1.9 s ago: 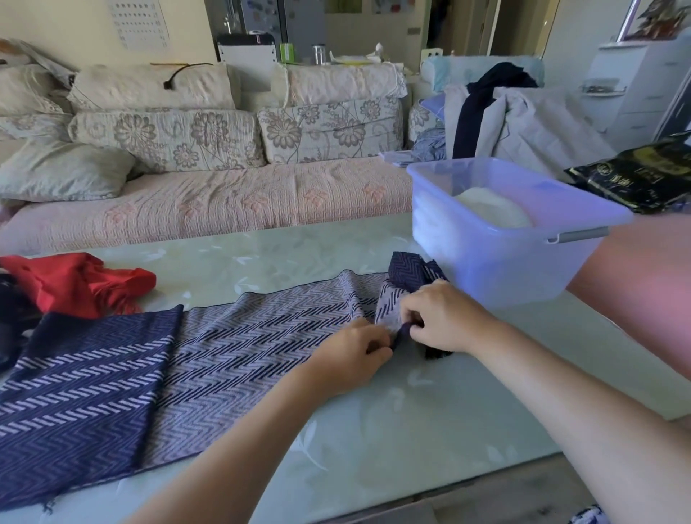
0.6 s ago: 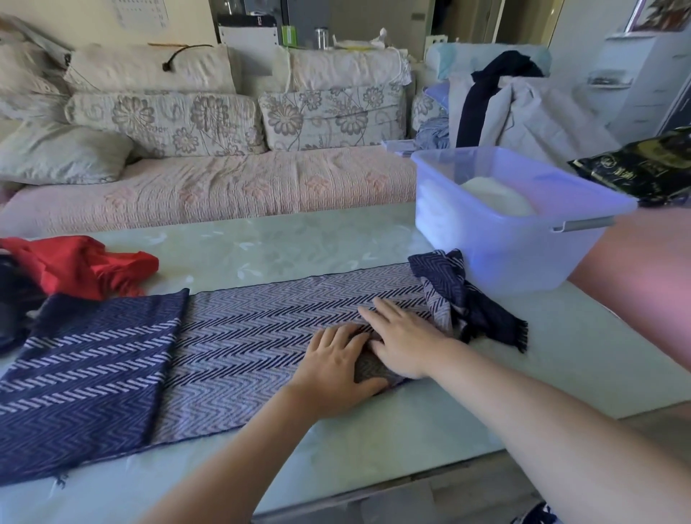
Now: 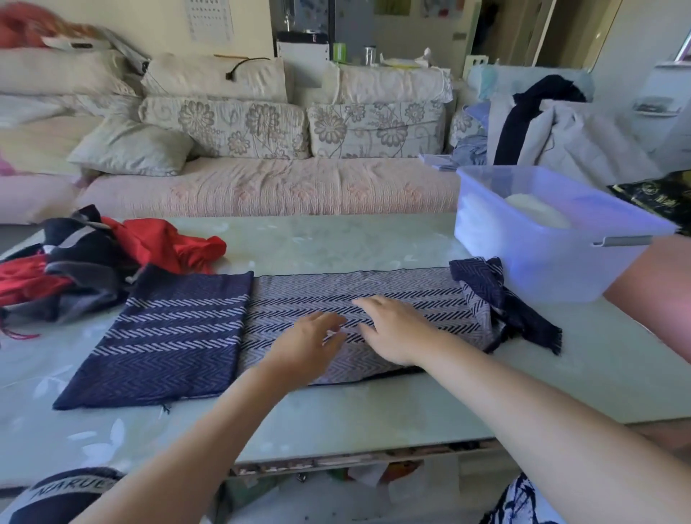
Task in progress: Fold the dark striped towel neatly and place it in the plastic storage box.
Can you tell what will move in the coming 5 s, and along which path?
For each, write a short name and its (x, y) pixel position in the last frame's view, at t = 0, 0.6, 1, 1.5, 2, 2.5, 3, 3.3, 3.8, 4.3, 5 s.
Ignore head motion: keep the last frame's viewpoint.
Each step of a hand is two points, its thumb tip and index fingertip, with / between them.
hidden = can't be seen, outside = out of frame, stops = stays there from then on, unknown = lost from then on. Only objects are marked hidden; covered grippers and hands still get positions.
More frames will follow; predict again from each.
dark navy striped towel: (275, 319) (258, 357) (218, 364) (256, 337) (358, 325) (377, 327) (360, 340) (337, 341) (319, 335) (252, 328) (248, 314)
left hand: (345, 333)/(347, 319) (106, 340)/(102, 330) (96, 354)/(78, 361) (165, 306)/(162, 313) (342, 303)/(336, 305) (357, 302)/(359, 307) (308, 335)/(304, 307) (261, 331)/(252, 316) (244, 322)/(240, 325) (140, 337)/(160, 327) (237, 331)/(225, 304)
right hand: (357, 321)/(353, 297) (169, 295)/(151, 290) (146, 282)/(130, 284) (217, 258)/(216, 262) (345, 250)/(341, 254) (371, 281)/(362, 272) (345, 298)/(352, 279) (291, 278)/(272, 271) (263, 275)/(261, 279) (184, 258)/(178, 263) (259, 314)/(261, 290)

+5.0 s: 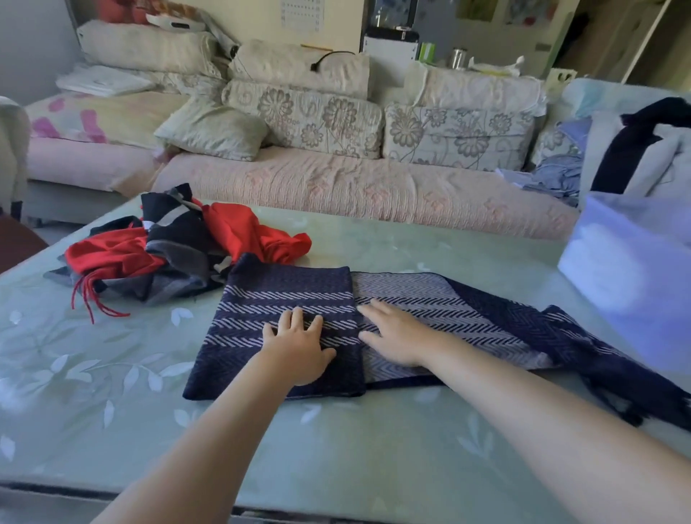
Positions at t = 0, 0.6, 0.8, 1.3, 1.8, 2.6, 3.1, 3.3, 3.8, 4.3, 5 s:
dark navy striped towel: (351, 330) (398, 333) (403, 342) (396, 344) (398, 331) (411, 343) (424, 348) (422, 346) (435, 329) (493, 361) (391, 331)
left hand: (336, 346)/(321, 312) (368, 382)/(371, 389) (384, 407)/(379, 403) (502, 360)/(513, 357) (535, 305)/(533, 305) (589, 383)/(580, 365) (556, 358)/(563, 350) (554, 364)/(546, 347) (586, 322)/(599, 331) (530, 251)/(547, 256) (430, 394)/(440, 397)
right hand: (360, 330)/(359, 302) (458, 396)/(450, 395) (455, 430)/(450, 424) (607, 387)/(600, 360) (640, 303)/(628, 297) (631, 367)/(605, 367) (594, 356)/(573, 351) (608, 355)/(596, 355) (627, 355)/(638, 368) (620, 326)/(640, 329) (483, 376)/(470, 369)

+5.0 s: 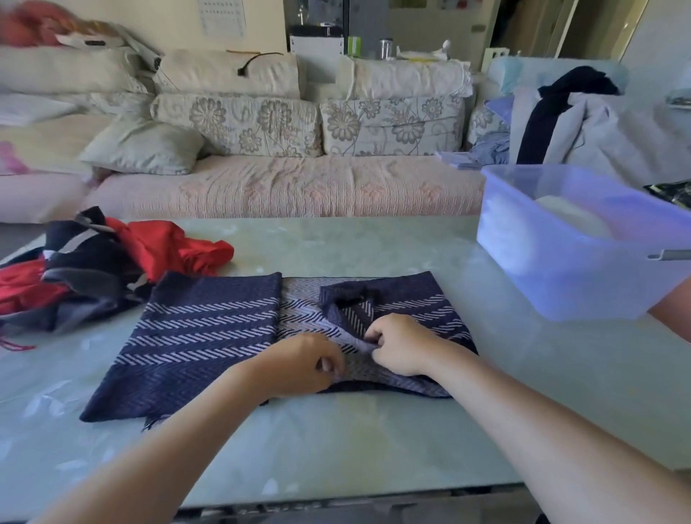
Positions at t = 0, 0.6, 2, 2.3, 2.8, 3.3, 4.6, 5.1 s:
dark navy striped towel: (286, 324) (285, 356) (294, 343) (294, 345) (302, 330) (297, 329) (310, 343) (322, 342)
left hand: (327, 377)/(336, 378) (334, 305)/(335, 294) (324, 294)/(326, 277) (301, 331)/(346, 320) (287, 360)/(301, 358) (304, 375)/(301, 375) (342, 281)/(333, 263) (367, 287)/(362, 265)
right hand: (375, 352)/(365, 348) (367, 289)/(351, 292) (366, 284)/(361, 273) (369, 304)/(359, 290) (409, 382)/(407, 360) (476, 377)/(457, 380) (413, 286)/(421, 265) (440, 303)/(442, 290)

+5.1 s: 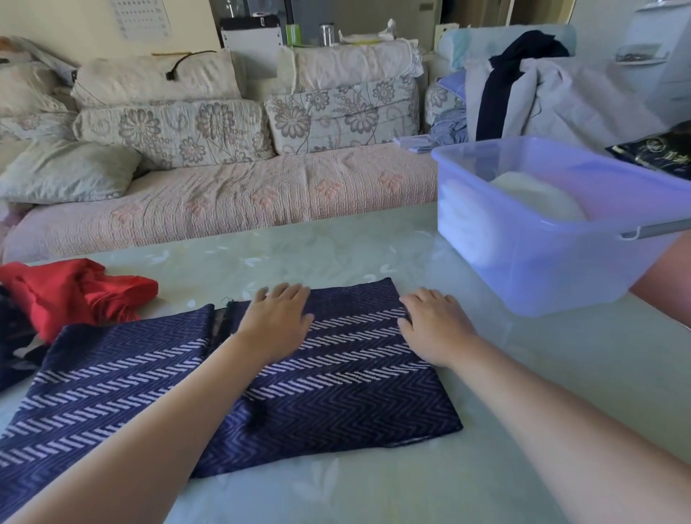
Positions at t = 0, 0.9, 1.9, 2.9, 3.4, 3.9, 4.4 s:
dark navy striped towel: (265, 384) (254, 379) (162, 415) (165, 397) (107, 393) (68, 434) (87, 429)
left hand: (312, 309)/(306, 281) (304, 281)/(318, 282) (172, 364)/(191, 330) (311, 413)/(278, 418) (144, 406)/(168, 410) outside (29, 447)/(32, 403)
right hand: (399, 315)/(402, 298) (353, 353)/(366, 345) (170, 435)/(185, 389) (293, 312)/(307, 312) (226, 293)/(224, 296) (49, 339)/(63, 334) (83, 416)/(89, 375)

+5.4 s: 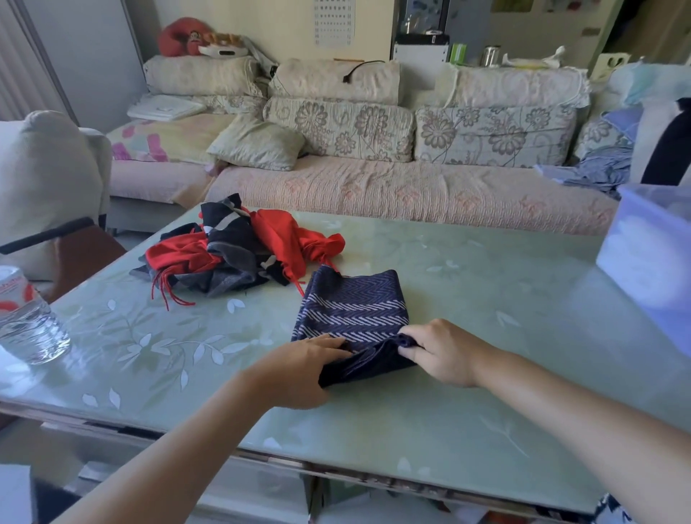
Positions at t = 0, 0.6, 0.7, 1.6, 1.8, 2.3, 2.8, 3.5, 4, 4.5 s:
dark navy striped towel: (354, 324) (361, 328) (372, 328) (367, 324) (375, 324) (384, 320) (377, 322) (495, 336) (647, 385) (636, 389)
left hand: (326, 387)/(353, 351) (324, 319)/(319, 301) (345, 320)/(353, 305) (330, 363)/(340, 331) (331, 313)/(327, 313) (377, 307)/(375, 300) (364, 334)/(358, 295) (428, 310)/(459, 308) (641, 358)/(638, 349) (608, 375)/(600, 353)
right hand: (400, 348)/(417, 353) (409, 321)/(412, 329) (410, 326)/(412, 322) (413, 346)/(406, 341) (428, 320)/(445, 325) (416, 309)/(400, 282) (407, 348)/(394, 296) (581, 340)/(540, 321) outside/(679, 368) outside/(675, 353)

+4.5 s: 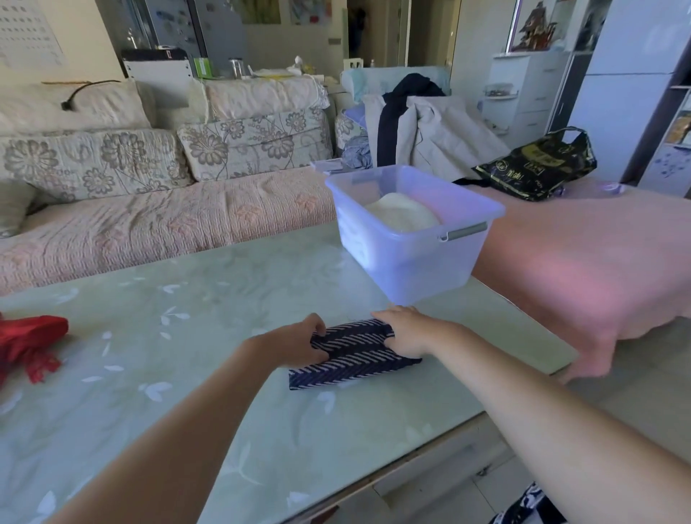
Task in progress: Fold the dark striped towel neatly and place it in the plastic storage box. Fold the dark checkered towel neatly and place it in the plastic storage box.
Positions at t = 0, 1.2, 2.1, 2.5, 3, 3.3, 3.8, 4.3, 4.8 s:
dark navy striped towel: (354, 352) (353, 372) (438, 190) (429, 223) (422, 236) (422, 233) (422, 233) (422, 233) hidden
left hand: (325, 356)/(321, 336) (320, 394)/(335, 361) (404, 199)/(406, 199) (402, 243)/(396, 245) (421, 245)/(419, 228) (403, 216)/(400, 206) (390, 195)/(390, 193) (345, 187)/(344, 180) (5, 312)/(18, 301)
right hand: (386, 339)/(374, 309) (398, 378)/(373, 347) (476, 190)/(450, 192) (451, 224)/(443, 238) (441, 252)/(429, 255) (421, 246)/(423, 251) (405, 208)/(402, 207) (371, 170)/(378, 185) (56, 292)/(50, 294)

